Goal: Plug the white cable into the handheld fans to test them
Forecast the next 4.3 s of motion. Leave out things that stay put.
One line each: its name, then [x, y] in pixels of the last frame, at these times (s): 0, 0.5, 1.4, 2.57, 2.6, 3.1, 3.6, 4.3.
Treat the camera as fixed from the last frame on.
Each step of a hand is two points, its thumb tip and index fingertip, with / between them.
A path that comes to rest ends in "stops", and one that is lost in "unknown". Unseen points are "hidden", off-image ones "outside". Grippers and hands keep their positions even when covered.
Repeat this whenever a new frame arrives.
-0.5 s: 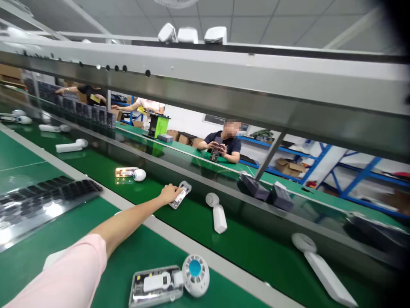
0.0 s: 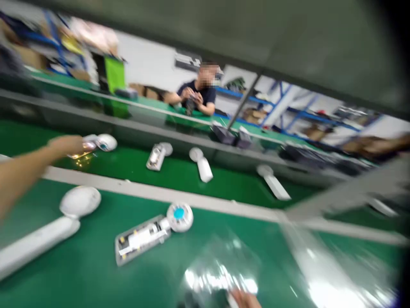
white handheld fan with glowing lights: [111, 213] [195, 303] outside outside outside outside [192, 216] [207, 188]

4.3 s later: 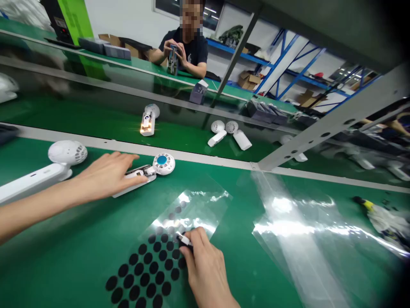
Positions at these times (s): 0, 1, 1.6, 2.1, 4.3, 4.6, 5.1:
white charging cable: [185, 240] [224, 183] [196, 213] [194, 215] [202, 202] [193, 238] [193, 241]
white handheld fan: [145, 175] [189, 217] [184, 212] [184, 213] [177, 196] [179, 195] [182, 198]
left hand: [147, 173]/[138, 155] [196, 230]/[193, 211] [184, 232]/[194, 204] [183, 231]/[195, 205] [178, 206]/[183, 185] [182, 209]/[186, 184] [185, 215]/[190, 186]
right hand: [188, 244]/[184, 244] [215, 183]/[217, 185] [197, 214]/[190, 222] [195, 215]/[188, 223] [190, 195]/[191, 185] [179, 198]/[181, 184] [182, 206]/[183, 191]

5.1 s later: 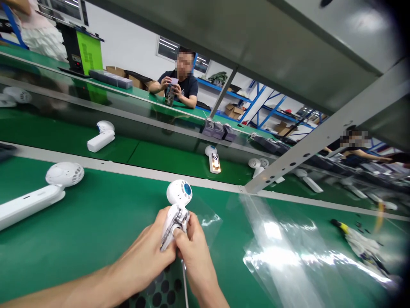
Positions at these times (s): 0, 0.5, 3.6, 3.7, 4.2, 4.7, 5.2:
white charging cable: [184, 267] hidden [207, 249] [191, 239] [174, 225] [202, 230] [178, 226]
white handheld fan: [175, 221] [170, 217] [191, 153] stops
white handheld fan: [102, 137] [102, 137] [163, 152] [158, 159] [151, 220] [166, 244] [158, 236]
left hand: [177, 238]/[182, 209] [177, 208]/[177, 209] [171, 154]/[167, 156] [169, 158]/[166, 162] [164, 222]/[167, 207] [168, 258]/[173, 229] [167, 245]/[163, 228]

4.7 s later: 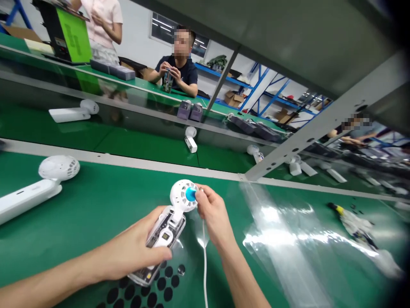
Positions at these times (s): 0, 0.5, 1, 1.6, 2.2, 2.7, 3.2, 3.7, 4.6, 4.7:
white charging cable: [203, 218] [179, 215] [191, 214] [164, 227] [163, 225] [163, 231] [171, 233] [173, 240] [176, 232] [179, 229]
white handheld fan: [167, 233] [160, 222] [155, 221] [148, 231] [140, 231] [141, 230] [149, 241] [163, 246] [164, 226] [169, 222]
left hand: [169, 246]/[174, 218] [168, 234]/[164, 217] [165, 239]/[166, 218] [160, 248]/[169, 219] [161, 244]/[169, 216] [163, 223]/[167, 217] [158, 215]/[162, 227] [175, 239]/[169, 219] [179, 231]/[173, 217] [181, 226]/[175, 214]
right hand: [194, 189]/[189, 186] [179, 218]/[174, 217] [183, 217]/[183, 221] [167, 230]/[162, 239] [167, 227]/[160, 236] [166, 230]/[150, 227] [172, 229]/[175, 241] [172, 236]/[179, 246] [174, 225]/[183, 234] [176, 221]/[184, 231]

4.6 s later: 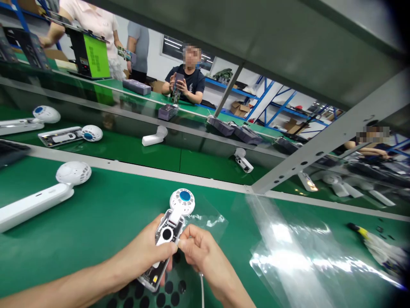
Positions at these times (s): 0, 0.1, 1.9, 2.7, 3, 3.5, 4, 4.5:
white charging cable: [179, 244] [182, 240] [205, 228] [174, 234] [175, 241] [176, 237] [193, 209] [178, 231]
white handheld fan: [168, 236] [173, 232] [197, 150] stops
white handheld fan: [155, 137] [155, 137] [175, 181] [157, 228] [165, 231] [167, 227] [168, 221] [159, 228]
left hand: [182, 243]/[176, 228] [185, 237]/[179, 225] [180, 180]/[174, 186] [176, 234]/[170, 216] [173, 245]/[173, 222] [176, 241]/[174, 220] [178, 232]/[172, 207] [166, 245]/[162, 223]
right hand: [177, 237]/[186, 246] [179, 233]/[188, 243] [199, 223]/[203, 236] [173, 231]/[179, 242] [173, 238]/[180, 245] [174, 232]/[181, 240] [194, 205]/[191, 209] [178, 236]/[174, 236]

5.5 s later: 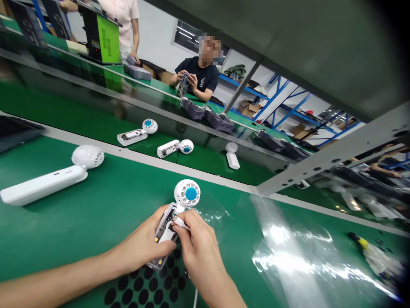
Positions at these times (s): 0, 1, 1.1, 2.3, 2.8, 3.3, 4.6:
white charging cable: [181, 222] [178, 223] [179, 224] hidden [217, 244] [183, 238] [227, 208]
white handheld fan: [172, 222] [168, 222] [169, 222] [257, 163] stops
white handheld fan: [175, 148] [175, 148] [175, 148] [212, 158] [190, 157] [164, 177] [137, 177]
white handheld fan: [137, 133] [137, 133] [137, 133] [137, 133] [193, 151] [156, 170] [202, 232]
left hand: [171, 242]/[179, 208] [173, 226]/[177, 207] [174, 222]/[178, 208] [228, 163]/[225, 149] [188, 156]/[177, 156] [152, 174]/[138, 181] [193, 249]/[192, 234]

